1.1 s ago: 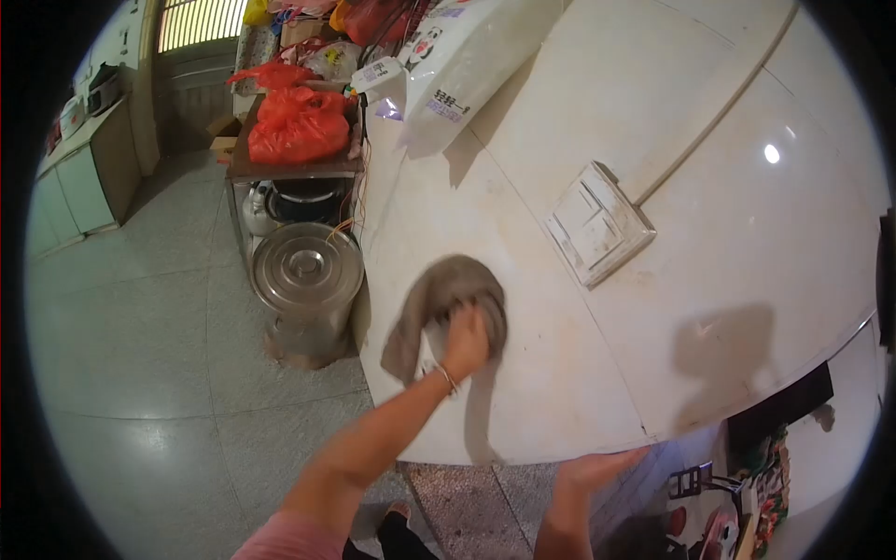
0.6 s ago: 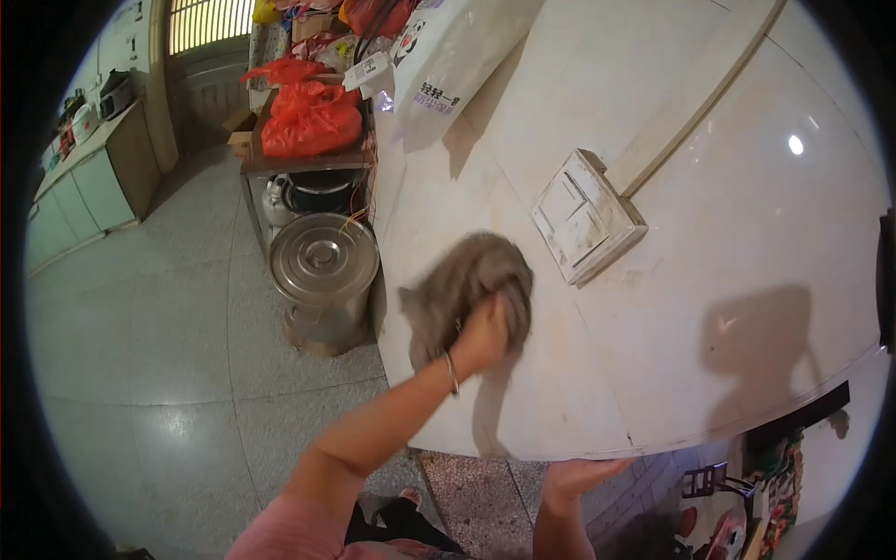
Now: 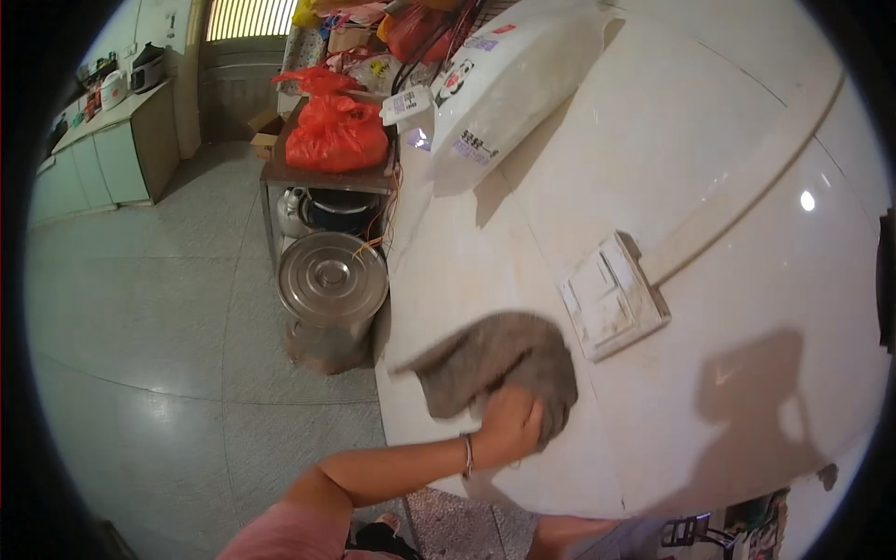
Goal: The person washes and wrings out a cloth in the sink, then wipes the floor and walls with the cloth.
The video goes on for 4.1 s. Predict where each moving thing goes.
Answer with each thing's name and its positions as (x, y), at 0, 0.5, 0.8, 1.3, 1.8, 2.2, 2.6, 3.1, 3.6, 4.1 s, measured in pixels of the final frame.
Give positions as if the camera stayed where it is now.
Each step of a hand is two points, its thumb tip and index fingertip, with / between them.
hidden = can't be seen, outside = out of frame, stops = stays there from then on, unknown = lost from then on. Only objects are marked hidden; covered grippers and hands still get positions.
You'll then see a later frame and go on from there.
gray-brown cloth: (501, 361) (472, 300) (468, 251) (553, 417) (572, 390) (499, 447) (546, 421) (496, 467) (508, 486) (445, 459)
left hand: (536, 403)/(525, 413) (490, 334)/(488, 333) (496, 277)/(496, 289) (560, 494)/(553, 484) (593, 456)/(575, 456) (522, 485)/(532, 472) (572, 500)/(592, 480) (521, 512)/(533, 494) (517, 507)/(531, 486) (464, 479)/(458, 481)
right hand: (594, 498)/(628, 478) (608, 465)/(633, 437) (613, 483)/(632, 454) (621, 512)/(631, 480) (624, 512)/(646, 482) (628, 514)/(655, 484) (625, 508)/(652, 484) (632, 514)/(651, 480) (626, 512)/(653, 481) (623, 519)/(649, 483)

